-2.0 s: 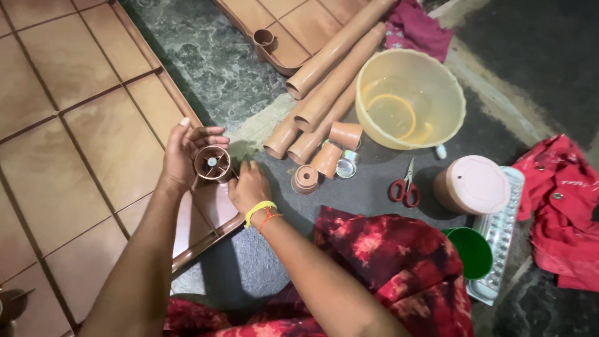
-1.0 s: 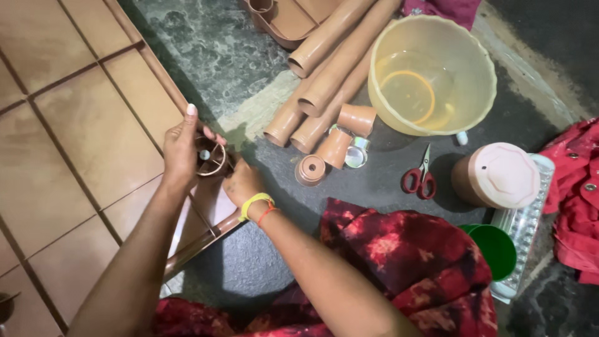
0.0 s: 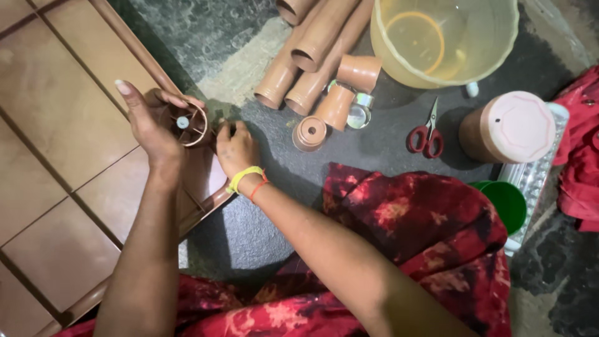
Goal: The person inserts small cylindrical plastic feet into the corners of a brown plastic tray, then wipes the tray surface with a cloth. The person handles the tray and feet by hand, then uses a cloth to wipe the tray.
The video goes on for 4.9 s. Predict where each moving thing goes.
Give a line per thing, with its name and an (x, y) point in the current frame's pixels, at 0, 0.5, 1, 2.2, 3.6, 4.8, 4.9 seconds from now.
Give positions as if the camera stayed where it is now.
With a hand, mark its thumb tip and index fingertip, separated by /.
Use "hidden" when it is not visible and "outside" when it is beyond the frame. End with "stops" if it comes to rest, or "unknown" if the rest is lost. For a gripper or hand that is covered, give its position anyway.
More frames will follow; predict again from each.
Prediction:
brown cylindrical plastic foot with screw: (185, 124) (179, 125) (186, 137) (170, 134) (168, 129) (164, 131) (168, 127)
left hand: (115, 90)/(173, 108) (104, 95)/(158, 107) (205, 158)/(210, 114) (151, 141)/(97, 121) (154, 147)/(97, 125) stops
right hand: (225, 122)/(227, 126) (224, 126)/(227, 129) (219, 127)/(217, 129) (190, 96)/(179, 89) (147, 142)/(164, 107) (142, 146)/(161, 97) (146, 145)/(160, 106)

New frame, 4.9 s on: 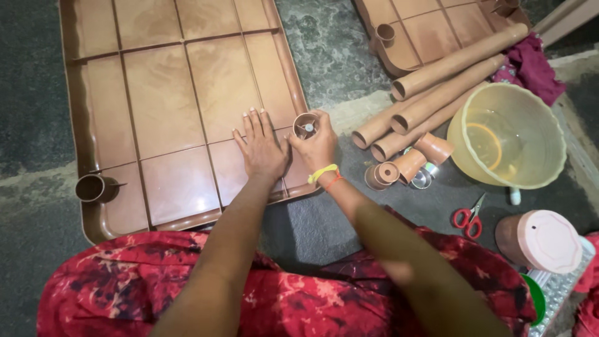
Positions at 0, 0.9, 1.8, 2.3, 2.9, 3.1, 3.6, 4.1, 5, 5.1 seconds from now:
brown cylindrical plastic foot with screw: (307, 127) (305, 130) (306, 130) (306, 128) (307, 129) (306, 128) (306, 126) (304, 126) (296, 125) (295, 125)
right hand: (288, 133)/(310, 113) (292, 142)/(301, 111) (294, 140)/(304, 118) (286, 136)/(316, 110) (301, 146)/(299, 119) (296, 148)/(303, 107) (292, 130)/(308, 112) (293, 146)/(300, 104) (295, 144)/(301, 109) (292, 144)/(304, 101)

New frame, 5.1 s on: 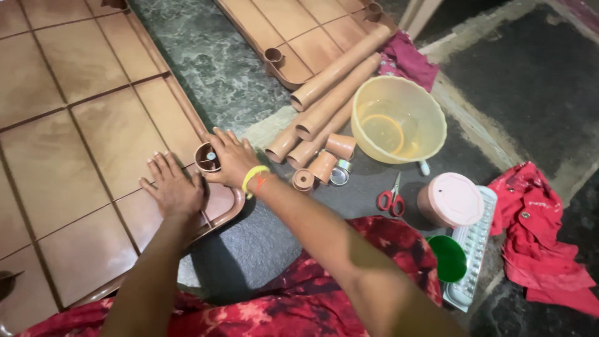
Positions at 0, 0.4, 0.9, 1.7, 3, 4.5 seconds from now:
brown cylindrical plastic foot with screw: (209, 157) (212, 155) (220, 157) (217, 155) (216, 162) (224, 169)
left hand: (199, 172)/(165, 151) (200, 172)/(171, 147) (232, 168)/(228, 136) (230, 173)/(223, 145) (225, 144)/(202, 146) (217, 171)/(212, 174)
right hand: (207, 178)/(207, 134) (235, 179)/(241, 181) (241, 184)/(240, 179) (237, 189)/(241, 179) (234, 186)/(235, 181) (248, 163)/(250, 170)

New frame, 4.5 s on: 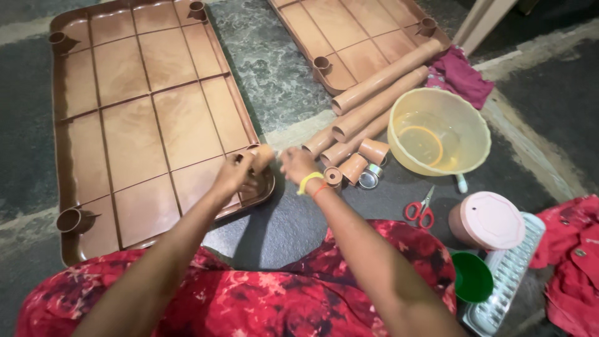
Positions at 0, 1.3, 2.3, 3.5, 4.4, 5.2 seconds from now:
brown plastic tray with blue sticker: (142, 112) (142, 112) (162, 107) (41, 0) (128, 113) (149, 130)
brown cylindrical plastic foot with screw: (260, 157) (359, 135) stops
left hand: (253, 155)/(250, 159) (338, 193)/(319, 156) (217, 211)/(228, 188) (71, 101)/outside (145, 181)/(136, 166) (202, 192)/(200, 186)
right hand: (281, 153)/(282, 160) (351, 142)/(355, 129) (281, 175)/(285, 178) outside (245, 170)/(232, 159) (292, 177)/(289, 172)

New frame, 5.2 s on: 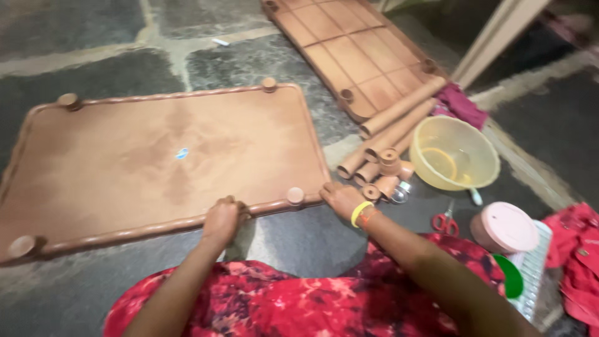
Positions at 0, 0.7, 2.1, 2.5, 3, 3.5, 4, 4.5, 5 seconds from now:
brown plastic tray with blue sticker: (168, 161) (177, 175) (177, 175) (177, 175) (177, 175) (177, 175) (177, 175) (182, 162) (184, 158)
magenta cloth: (461, 106) (461, 106) (461, 106) (442, 107) (434, 98) (462, 53) (305, 118) (245, 180) (243, 177)
left hand: (245, 218)/(242, 212) (394, 160)/(387, 164) (420, 172)/(414, 151) (413, 159)/(402, 135) (408, 136)/(399, 117) (412, 137)/(401, 114) (277, 186)/(255, 161) (213, 200)/(190, 188) (221, 214)/(217, 211)
right hand: (331, 200)/(327, 196) (393, 154)/(392, 147) (496, 71)/(505, 56) (453, 118)/(454, 111) (432, 111)/(435, 111) (485, 25)/(484, 21) (339, 70)/(342, 66) (239, 234)/(225, 201) (232, 217)/(229, 206)

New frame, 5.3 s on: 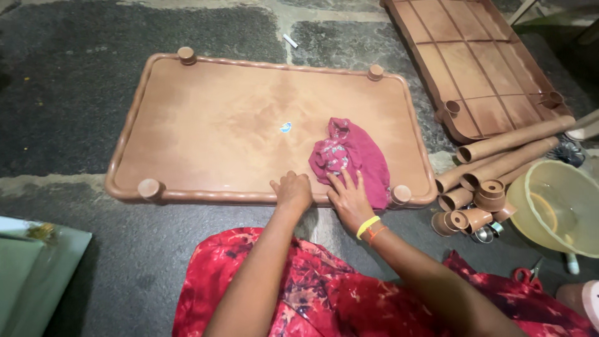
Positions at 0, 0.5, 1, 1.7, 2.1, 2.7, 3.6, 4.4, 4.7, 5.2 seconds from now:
magenta cloth: (350, 161) (348, 163) (346, 162) (353, 162) (354, 162) (353, 162) (352, 163) (348, 163) (342, 167) (328, 140)
left hand: (305, 189)/(305, 185) (307, 185)/(308, 179) (316, 194)/(313, 180) (317, 148)/(327, 149) (287, 135)/(328, 132) (282, 132)/(324, 129) (282, 136)/(311, 132) (283, 140)/(299, 140) (240, 136)/(248, 143) (120, 153)/(113, 169)
right hand: (335, 199)/(333, 193) (338, 188)/(346, 156) (327, 188)/(345, 160) (327, 188)/(345, 161) (327, 188)/(346, 160) (328, 188)/(346, 160) (328, 188)/(347, 161) (328, 188)/(348, 161) (331, 181)/(348, 154) (306, 144)/(321, 122)

